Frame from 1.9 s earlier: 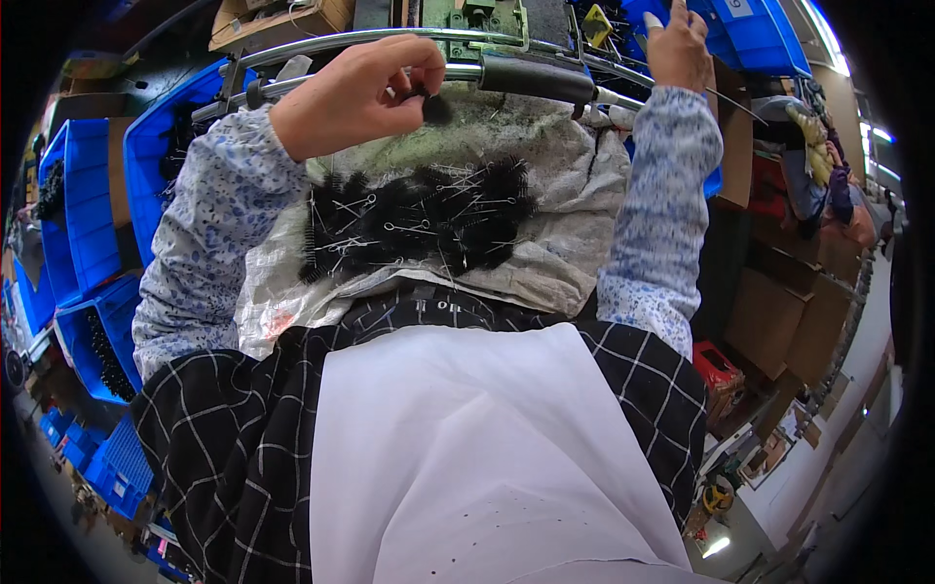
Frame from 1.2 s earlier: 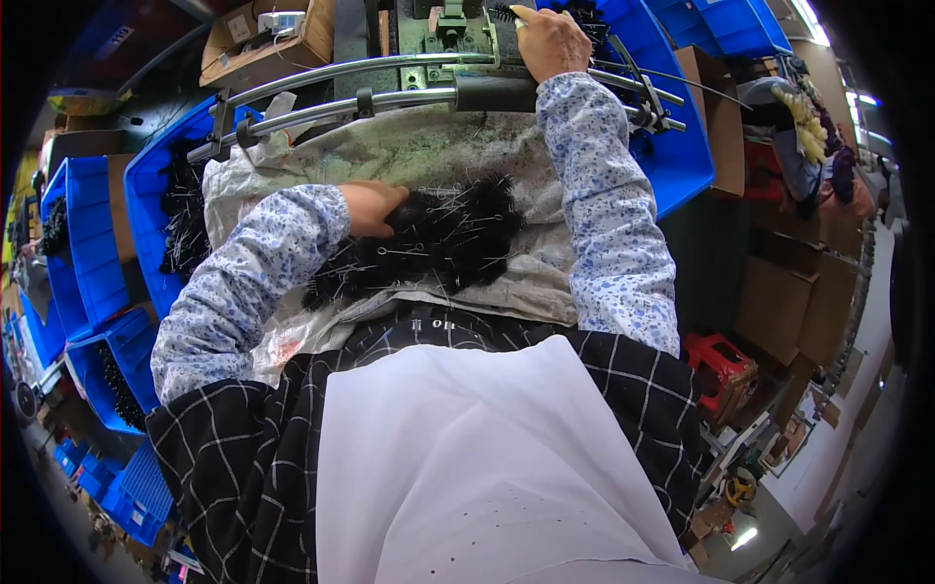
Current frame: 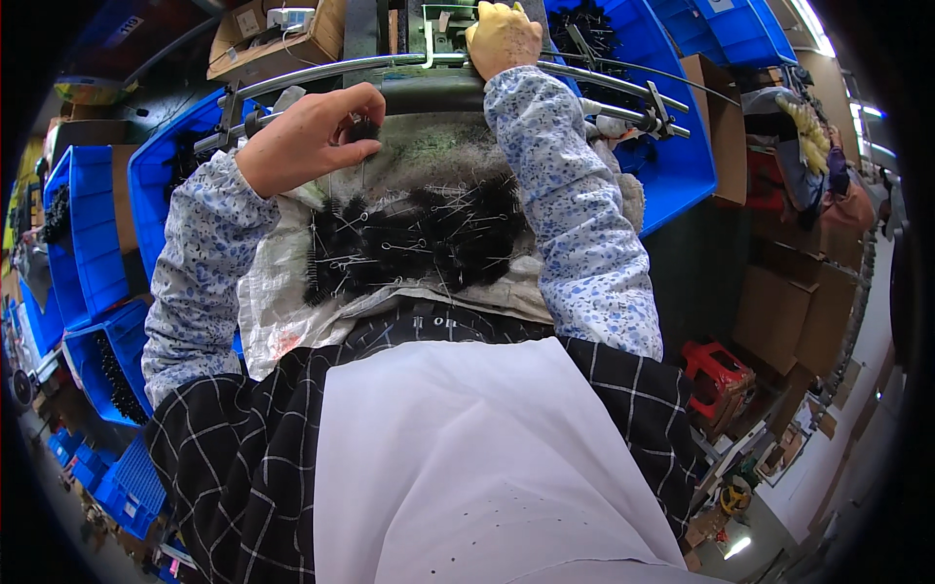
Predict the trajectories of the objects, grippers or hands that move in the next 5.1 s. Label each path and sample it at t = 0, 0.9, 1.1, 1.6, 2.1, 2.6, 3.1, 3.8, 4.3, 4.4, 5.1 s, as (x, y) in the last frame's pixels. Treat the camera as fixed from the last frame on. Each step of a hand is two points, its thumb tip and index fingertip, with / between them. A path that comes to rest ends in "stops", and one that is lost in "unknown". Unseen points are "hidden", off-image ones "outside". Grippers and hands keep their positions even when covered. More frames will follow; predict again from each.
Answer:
sliding machine carriage with black grip: (431, 95) (510, 97) (510, 97) (510, 97) (505, 97) (432, 98) (509, 96) stops
black wire-stem brush: (358, 133) (443, 94) (441, 84) (503, 16) (501, 11) (455, 15) (513, 14) hidden hidden hidden hidden
black wire-stem brush: hidden hidden hidden hidden (369, 211) (372, 149) (359, 153) (435, 66) (513, 17) (510, 15) (508, 11)
left hand: (373, 149)/(378, 120) (418, 106)/(431, 85) (429, 97)/(437, 69) (368, 257)/(373, 233) (356, 221)/(382, 190) (345, 167)/(396, 129) (371, 175)/(376, 146) (419, 105)/(418, 64) (397, 214)/(422, 192) (394, 213)/(417, 190) (388, 156)/(403, 130)
right hand: (476, 24)/(478, 17) (563, 41)/(562, 25) (462, 94)/(451, 69) (519, 19)/(521, 13) (524, 26)/(539, 11) (479, 21)/(479, 22) (544, 25)/(545, 16) (467, 77)/(460, 63) (536, 27)/(538, 24) (535, 24)/(535, 29) (534, 32)/(544, 14)

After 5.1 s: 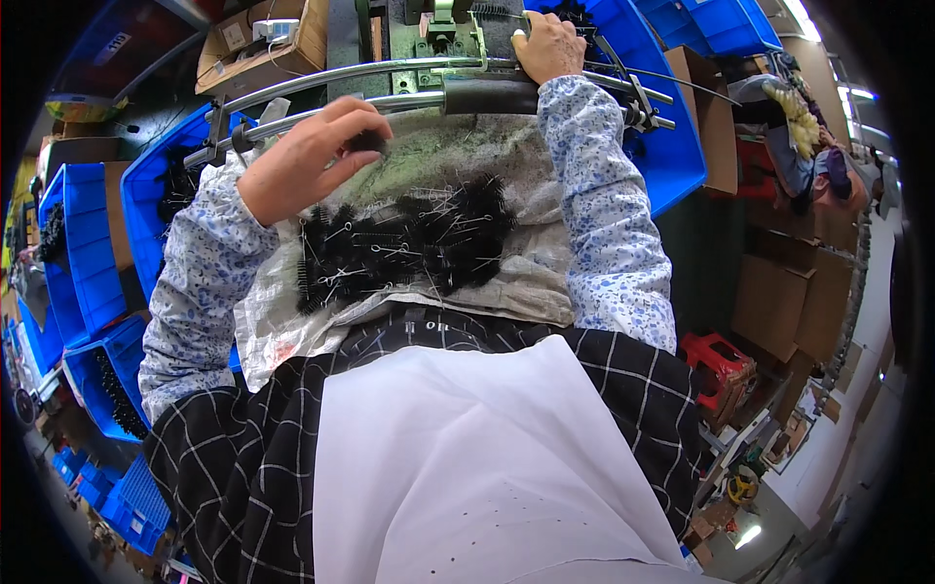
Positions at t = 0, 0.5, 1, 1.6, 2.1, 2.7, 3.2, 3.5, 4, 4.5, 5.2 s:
sliding machine carriage with black grip: (492, 95) (427, 92) (494, 95) (494, 95) (494, 95) (489, 97) (417, 99) (458, 95) (490, 94) stops
black wire-stem brush: (492, 12) (445, 13) (511, 15) hidden hidden hidden hidden hidden hidden hidden hidden
black wire-stem brush: (367, 142) (383, 132) (378, 122) (416, 82) (489, 15) (489, 11) (441, 15) (467, 10) hidden hidden hidden
black wire-stem brush: hidden hidden hidden hidden hidden (341, 158) (344, 150) (329, 144) (368, 129) (447, 42) (484, 12)
left hand: (372, 160)/(386, 133) (385, 153)/(403, 127) (354, 135)/(377, 108) (402, 104)/(400, 66) (343, 227)/(350, 209) (349, 174)/(353, 155) (350, 167)/(356, 148) (326, 149)/(334, 131) (350, 134)/(362, 115) (351, 146)/(351, 115) (335, 235)/(331, 215)
right hand: (519, 32)/(528, 13) (469, 20)/(470, 24) (547, 18)/(548, 20) (434, 92)/(421, 78) (502, 16)/(501, 11) (512, 29)/(525, 11) (468, 25)/(471, 19) (502, 28)/(505, 14) (592, 12)/(587, 2) (466, 66)/(461, 37) (497, 18)/(496, 6)

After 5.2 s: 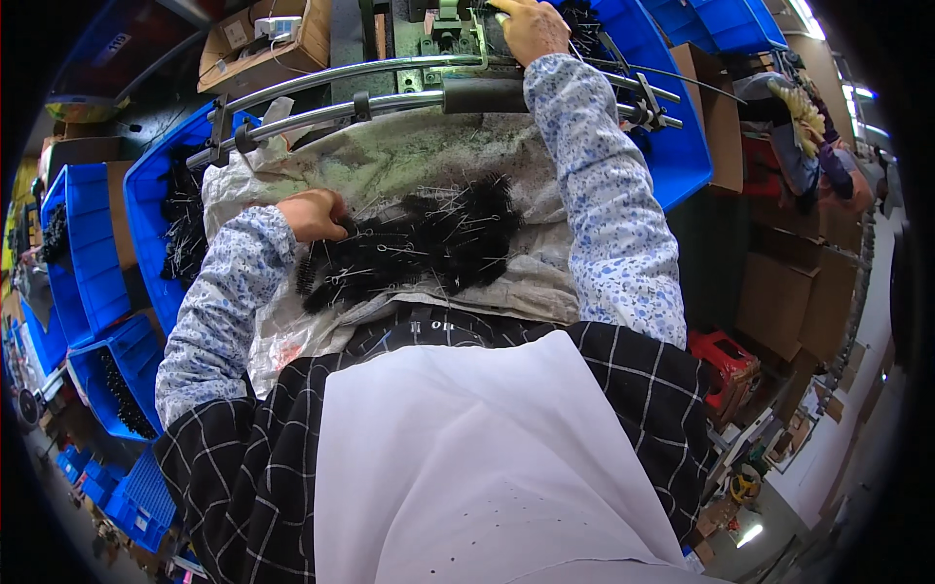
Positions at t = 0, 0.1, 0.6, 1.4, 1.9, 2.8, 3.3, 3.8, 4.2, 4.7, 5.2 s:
sliding machine carriage with black grip: (488, 96) (488, 96) (446, 99) (487, 98) (487, 98) (487, 98) (484, 97) (415, 99) (499, 96) stops
black wire-stem brush: (484, 10) (484, 8) (452, 13) (501, 10) hidden hidden hidden hidden hidden hidden hidden
black wire-stem brush: (346, 223) (350, 227) (331, 172) (358, 128) (395, 103) (485, 14) (485, 9) (436, 16) (497, 10) hidden hidden
black wire-stem brush: hidden hidden hidden hidden hidden (317, 198) (336, 170) (347, 163) (338, 156) (375, 149) (468, 34)
black wire-stem brush: hidden hidden hidden hidden hidden hidden hidden hidden (354, 187) (390, 176) (368, 156)
left hand: (340, 236)/(335, 217) (342, 242)/(339, 219) (340, 185)/(340, 154) (353, 138)/(357, 111) (401, 119)/(398, 92) (321, 216)/(322, 190) (351, 191)/(352, 164) (360, 184)/(364, 160) (343, 176)/(351, 153) (375, 169)/(385, 142) (348, 186)/(352, 167)
right hand: (497, 16)/(495, 4) (496, 15)/outside (487, 22)/(490, 13) (542, 11)/(550, 15) (421, 109)/(405, 85) (499, 12)/(498, 6) (510, 26)/(523, 5) (464, 22)/(467, 20) (526, 22)/(530, 11) (583, 27)/(578, 9) (489, 48)/(490, 35)

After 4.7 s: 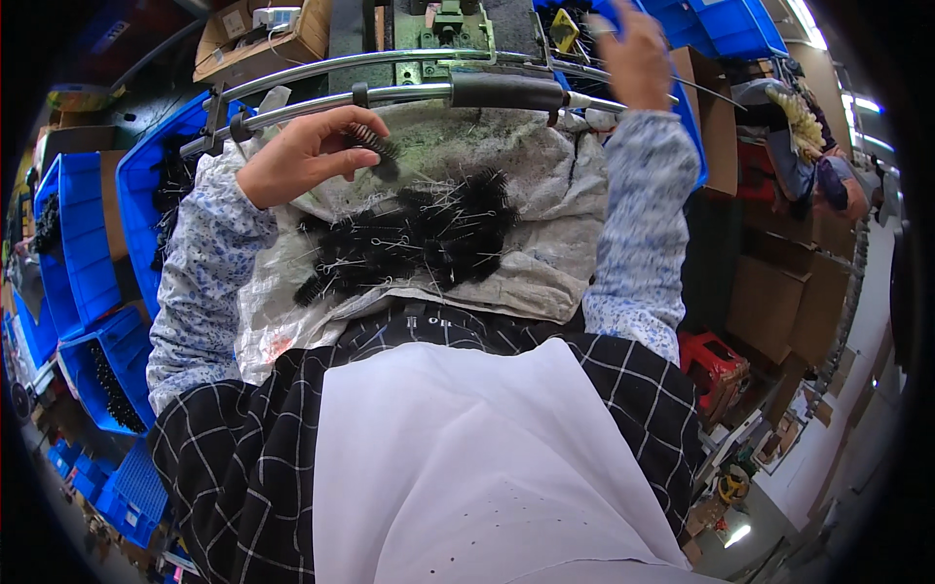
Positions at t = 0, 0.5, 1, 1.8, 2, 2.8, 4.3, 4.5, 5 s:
sliding machine carriage with black grip: (505, 92) (505, 92) (505, 92) (469, 90) (424, 93) (500, 89) (497, 91) (477, 91) (458, 89)
black wire-stem brush: (371, 140) (468, 28) (494, 9) (473, 7) (444, 11) hidden hidden hidden hidden
black wire-stem brush: (386, 168) (363, 148) (340, 162) (308, 182) (306, 176) (376, 118) (497, 5) (478, 6) (464, 7)
black wire-stem brush: hidden hidden hidden hidden hidden hidden (424, 171) (408, 166) (402, 148)
left hand: (370, 160)/(381, 134) (342, 178)/(347, 159) (337, 200)/(348, 163) (297, 201)/(310, 181) (306, 189)/(316, 173) (349, 126)/(362, 106) (430, 197)/(437, 168) (417, 188)/(423, 160) (401, 162)/(418, 139)
right hand: (583, 25)/(579, 8) (488, 43)/(490, 30) (507, 11)/(507, 2) (504, 20)/(507, 8) (466, 16)/(468, 14) (586, 13)/(583, 10) (520, 23)/(534, 4) (509, 23)/(515, 8) (499, 20)/(503, 9)

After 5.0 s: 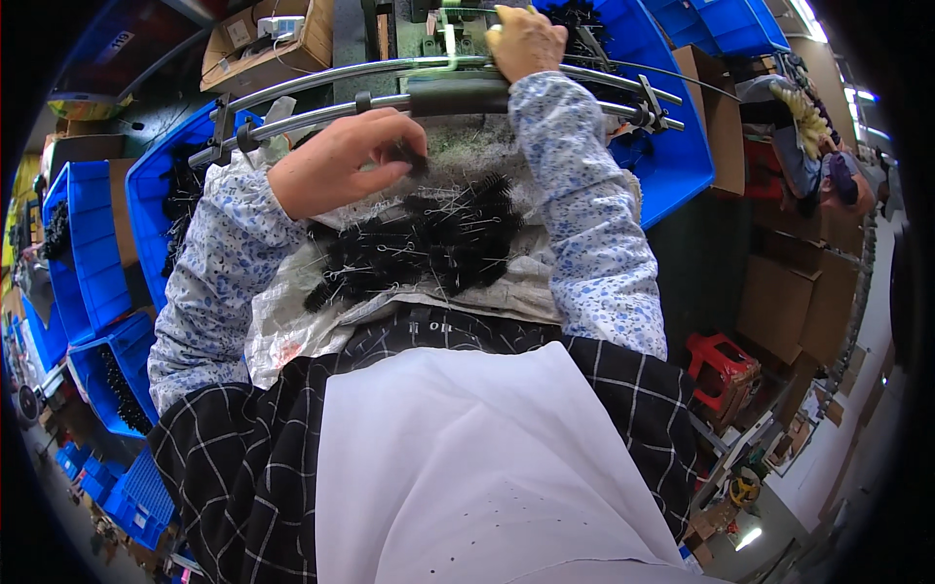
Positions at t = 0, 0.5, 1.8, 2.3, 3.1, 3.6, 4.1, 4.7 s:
sliding machine carriage with black grip: (459, 96) (501, 99) (501, 99) (433, 90) (506, 98) stops
black wire-stem brush: (405, 156) (446, 143) (495, 10) (448, 14) hidden hidden hidden hidden
black wire-stem brush: hidden hidden (463, 167) (432, 133) (444, 108) (503, 21) stops
black wire-stem brush: hidden hidden hidden (429, 176) (426, 166) (390, 139) (400, 131) (414, 134)
left hand: (404, 170)/(421, 147) (431, 147)/(450, 126) (469, 189)/(473, 164) (456, 155)/(449, 128) (458, 125)/(455, 107) (429, 119)/(420, 77) (439, 151)/(435, 102) (444, 165)/(435, 127)
right hand: (502, 26)/(506, 14) (585, 14)/(591, 14) (507, 20)/(511, 8) (475, 20)/(476, 17) (592, 17)/(594, 13) (517, 41)/(511, 19) (512, 19)/(512, 10) (522, 21)/(514, 4)

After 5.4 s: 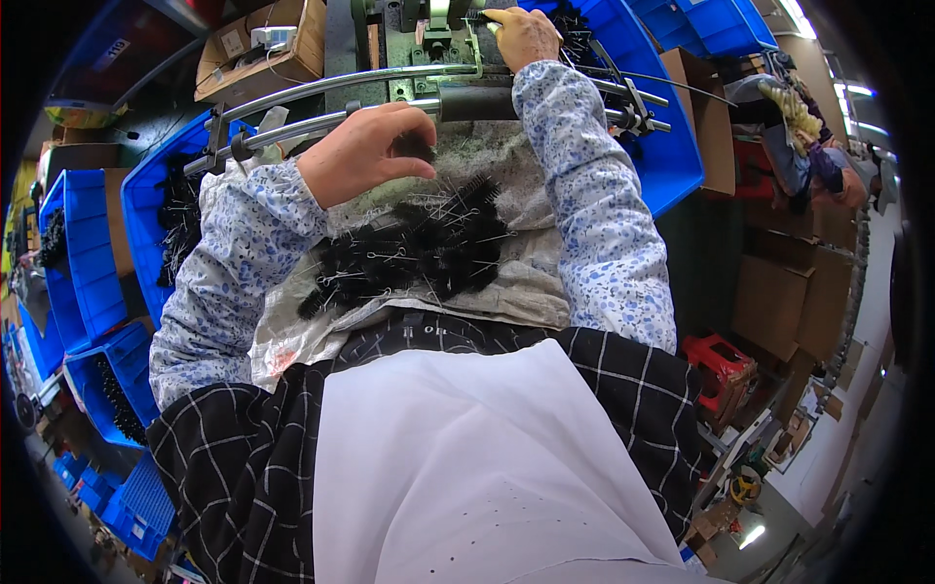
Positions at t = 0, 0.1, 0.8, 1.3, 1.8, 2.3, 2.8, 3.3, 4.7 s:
sliding machine carriage with black grip: (482, 104) (482, 104) (403, 101) (492, 104) (492, 104) (492, 104) (492, 104) (488, 104) (496, 103)
black wire-stem brush: (476, 19) (471, 18) (421, 27) (493, 19) hidden hidden hidden hidden hidden
black wire-stem brush: (413, 146) (410, 146) (404, 144) (429, 118) (477, 99) (480, 21) (476, 22) (484, 18) hidden
black wire-stem brush: hidden hidden hidden hidden hidden hidden hidden (449, 160) (380, 128)
left hand: (427, 175)/(426, 141) (426, 175)/(425, 141) (421, 168)/(420, 137) (429, 137)/(444, 109) (484, 112)/(485, 78) (478, 235)/(501, 196) (478, 233)/(492, 214) (444, 180)/(458, 149) (396, 152)/(397, 123)
right hand: (487, 24)/(486, 12) (491, 27)/(492, 7) (444, 34)/(452, 29) (524, 21)/(530, 26) (498, 85)/(478, 81) (497, 25)/(497, 11) (495, 21)/(489, 17) (505, 33)/(518, 14) (578, 33)/(583, 18)

